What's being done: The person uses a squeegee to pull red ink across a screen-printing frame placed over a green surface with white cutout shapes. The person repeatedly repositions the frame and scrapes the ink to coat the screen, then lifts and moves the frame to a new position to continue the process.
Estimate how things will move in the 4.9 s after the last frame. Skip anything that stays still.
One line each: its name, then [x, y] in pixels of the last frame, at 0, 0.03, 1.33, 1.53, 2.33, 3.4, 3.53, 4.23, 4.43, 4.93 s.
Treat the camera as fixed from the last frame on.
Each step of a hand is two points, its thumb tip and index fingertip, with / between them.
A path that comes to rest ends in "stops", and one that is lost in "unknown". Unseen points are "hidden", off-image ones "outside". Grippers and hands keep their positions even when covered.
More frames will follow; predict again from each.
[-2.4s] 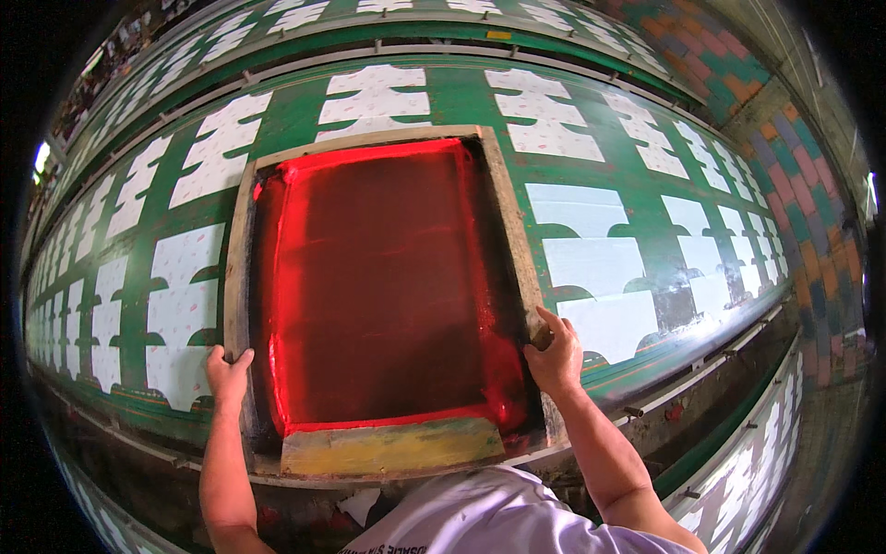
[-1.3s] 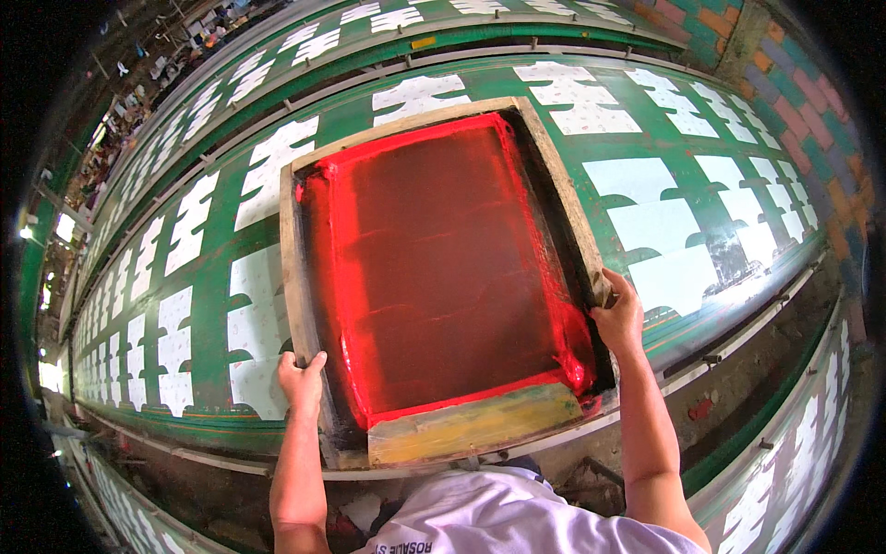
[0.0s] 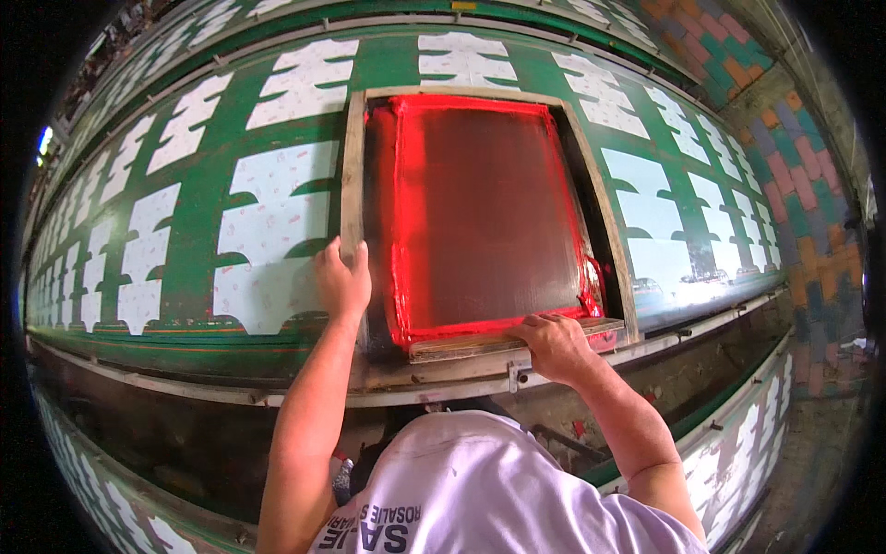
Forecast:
wooden screen-printing frame with red mesh: [482, 216] [481, 217] [470, 201] [467, 195] [476, 208] [479, 207] [475, 210] [485, 213] [485, 208] [501, 203]
wooden squeegee: [515, 339] [515, 342] [479, 119] [476, 103] [493, 194] [503, 338] [507, 340] [507, 340] [504, 343] [517, 340]
left hand: [362, 244]/[337, 238] [361, 244]/[337, 238] [350, 257]/[333, 248] [352, 260]/[331, 251] [352, 250]/[333, 242] [308, 241]/[298, 232] [294, 241]/[289, 233] [311, 244]/[316, 248] [353, 250]/[328, 256] [340, 260]/[324, 258]
right hand: [530, 348]/[510, 331] [532, 351]/[510, 333] [491, 121]/[474, 110] [490, 104]/[476, 98] [503, 194]/[499, 194] [555, 367]/[554, 337] [593, 344]/[595, 321] [606, 277]/[618, 248] [603, 273]/[616, 243] [616, 260]/[625, 230]

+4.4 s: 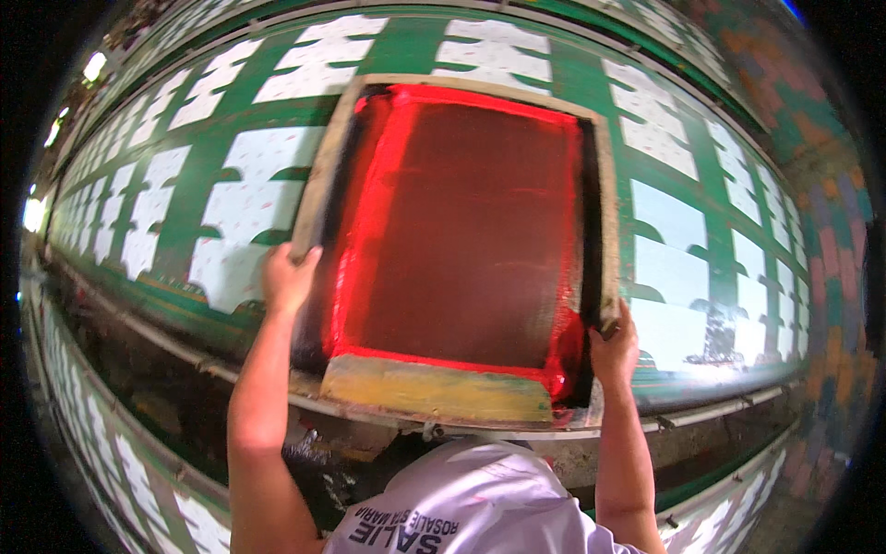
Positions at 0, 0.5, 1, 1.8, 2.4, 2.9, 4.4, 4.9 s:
wooden screen-printing frame with red mesh: [464, 233] [480, 231] [594, 228] [670, 265] [637, 264] [659, 272] [652, 260] [643, 261]
wooden squeegee: [438, 391] [445, 396] [578, 395] [666, 397] [669, 397] [667, 384] [663, 174] [666, 167]
left hand: [317, 251]/[296, 250] [306, 257]/[293, 252] [397, 252]/[379, 249] [540, 294]/[525, 289] [545, 295]/[528, 292] [573, 280]/[544, 268] [559, 292]/[543, 278] [554, 291]/[536, 282]
right hand: [593, 335]/[619, 304] [606, 329]/[627, 295] [680, 326]/[697, 298] [718, 342]/[731, 319] [691, 399]/[696, 381] [672, 392]/[661, 373] [672, 184]/[660, 169] [673, 174]/[666, 166]

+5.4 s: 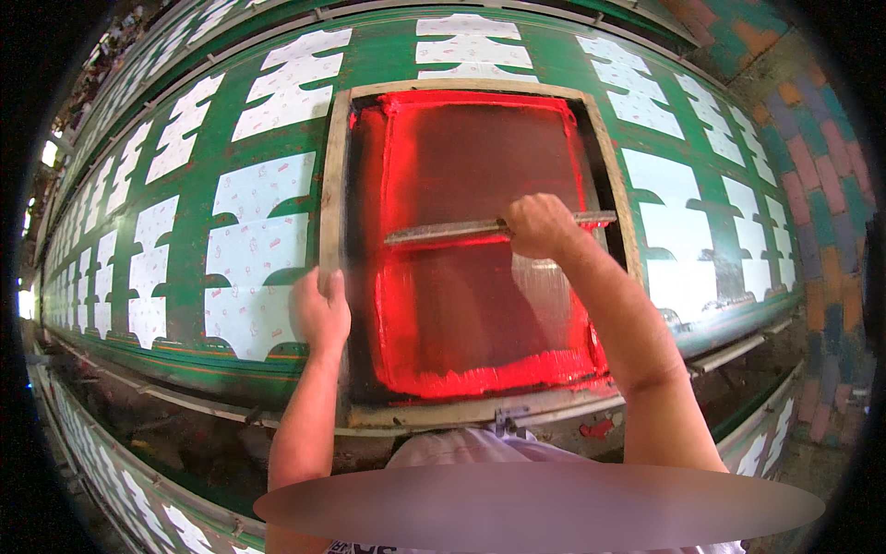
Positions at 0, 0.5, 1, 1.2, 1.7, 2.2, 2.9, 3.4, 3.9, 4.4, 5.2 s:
wooden screen-printing frame with red mesh: [478, 233] [485, 243] [482, 224] [472, 228] [485, 229] [515, 219] [650, 220] [664, 227] [647, 233] [669, 238] [670, 237]
wooden squeegee: [501, 226] [510, 368] [504, 390] [508, 386] [499, 388] [517, 389] [666, 354] [678, 350] [684, 348] [691, 331] [688, 287]
left hand: [336, 273]/[318, 269] [346, 265]/[321, 256] [334, 266]/[309, 276] [329, 265]/[302, 278] [334, 281]/[302, 276] [326, 280]/[312, 278] [519, 267]/[496, 266] [579, 266]/[558, 264] [574, 267]/[547, 265] [597, 251]/[561, 238] [597, 256]/[568, 241]
right hand: [516, 231]/[514, 227] [519, 378]/[504, 358] [545, 410]/[545, 384] [614, 343]/[624, 320] [616, 300]/[633, 264] [639, 294]/[649, 260] [719, 282]/[723, 259] [724, 283]/[729, 261] [714, 348]/[717, 329] [701, 341]/[688, 327] [690, 294]/[683, 276]

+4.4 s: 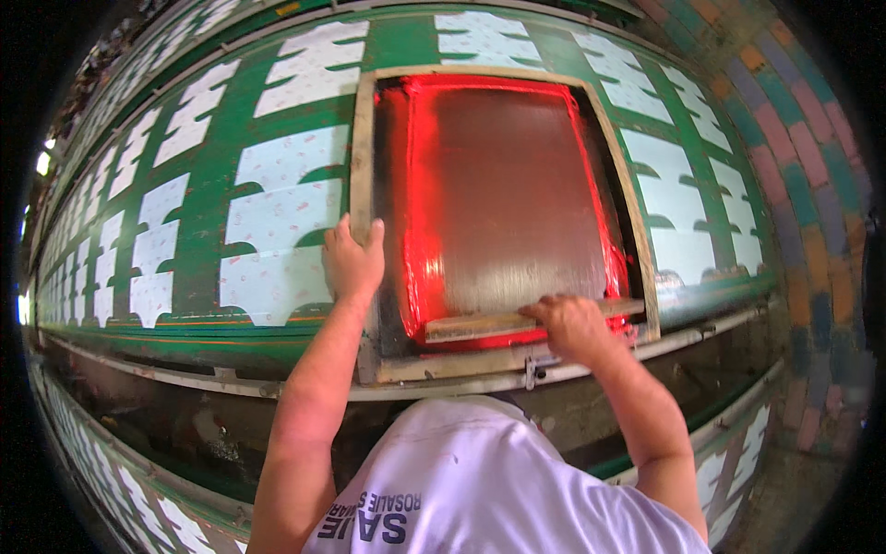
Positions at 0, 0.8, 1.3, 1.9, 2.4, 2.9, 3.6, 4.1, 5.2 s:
wooden screen-printing frame with red mesh: [498, 202] [493, 200] [488, 189] [483, 193] [495, 202] [505, 211] [491, 201] [508, 195] [624, 182]
wooden squeegee: [534, 320] [525, 262] [500, 114] [497, 86] [517, 186] [536, 321] [540, 338] [519, 330] [654, 302]
left hand: [379, 225]/[346, 217] [375, 231]/[347, 219] [364, 242]/[342, 232] [358, 245]/[342, 236] [363, 233]/[343, 227] [371, 222]/[346, 216] [355, 228]/[331, 240] [354, 238]/[324, 242] [472, 216]/[460, 212]
right hand: [550, 334]/[526, 314] [530, 271]/[514, 247] [505, 119]/[491, 105] [507, 89]/[501, 86] [528, 193]/[526, 189] [542, 330]/[526, 313] [608, 309]/[613, 291] [620, 268]/[635, 236] [698, 246]/[704, 223]

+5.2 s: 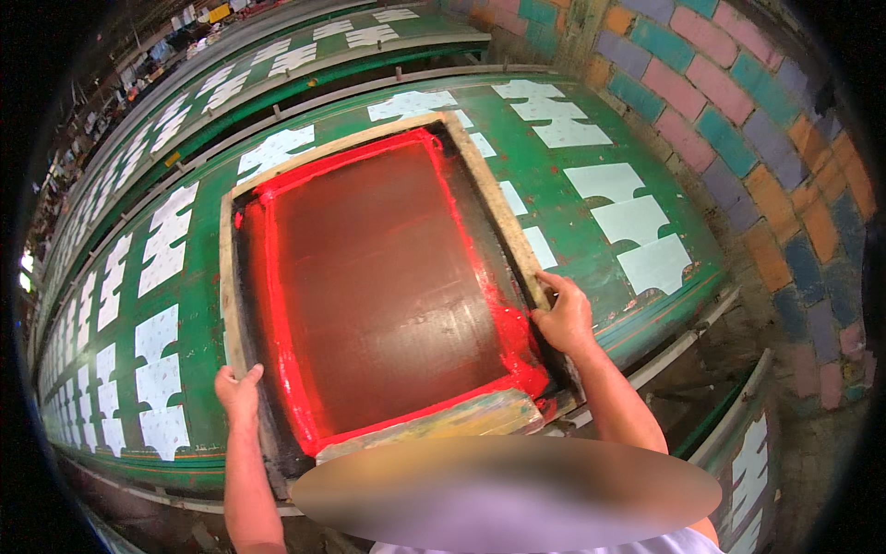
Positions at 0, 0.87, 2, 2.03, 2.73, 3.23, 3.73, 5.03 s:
wooden screen-printing frame with red mesh: [385, 284] [480, 265] [478, 293] [477, 292] [472, 275] [463, 266] [466, 268] [474, 275]
wooden squeegee: [429, 428] [538, 389] [551, 409] [550, 407] [477, 228] [446, 165] [419, 184] [506, 266]
left hand: [257, 368]/[247, 367] [358, 350]/[335, 354] [378, 337]/[342, 330] [378, 338]/[342, 330] [371, 348]/[340, 338] [373, 357]/[341, 343] [364, 349]/[342, 339] [355, 339]/[349, 341]
right hand: [538, 311]/[541, 274] [615, 288]/[618, 259] [565, 417]/[537, 398] [563, 416]/[537, 397] [481, 233]/[462, 226] [452, 170]/[434, 163] [421, 190]/[412, 189] [529, 265]/[504, 256]

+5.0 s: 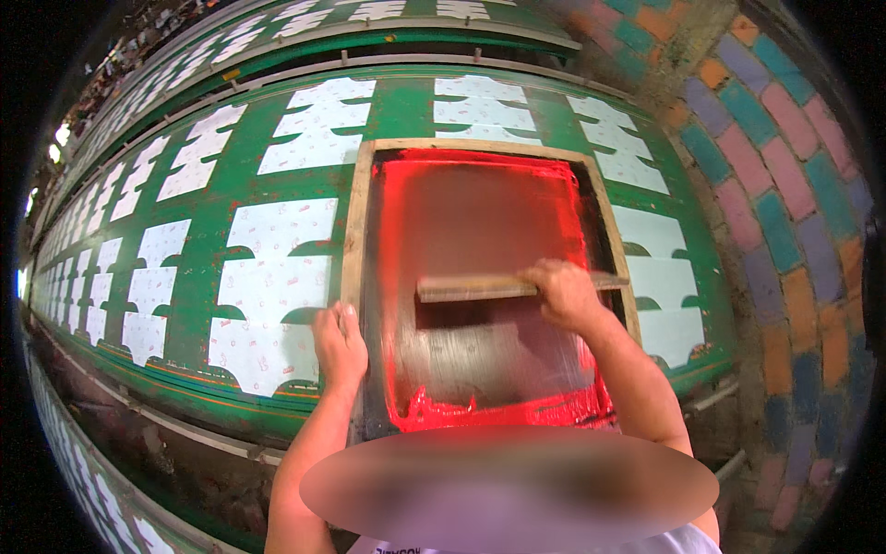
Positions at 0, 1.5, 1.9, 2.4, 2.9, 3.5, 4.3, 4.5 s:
wooden screen-printing frame with red mesh: [487, 284] [493, 293] [499, 288] [507, 286] [496, 280] [571, 271] [658, 271] [651, 275]
wooden squeegee: [522, 285] [525, 388] [520, 424] [514, 422] [508, 424] [586, 404] [666, 387] [665, 387]
left hand: [348, 309]/[343, 309] [361, 307]/[336, 305] [357, 304]/[334, 307] [346, 310]/[317, 314] [356, 318]/[321, 310] [400, 305]/[386, 302] [569, 307]/[544, 307] [566, 306]/[539, 306]
right hand: [546, 292]/[523, 275] [538, 400]/[527, 384] [508, 457]/[520, 419] [613, 369]/[625, 345] [611, 347]/[628, 319] [664, 325]/[673, 300] [711, 326]/[717, 305] [712, 330]/[719, 308]

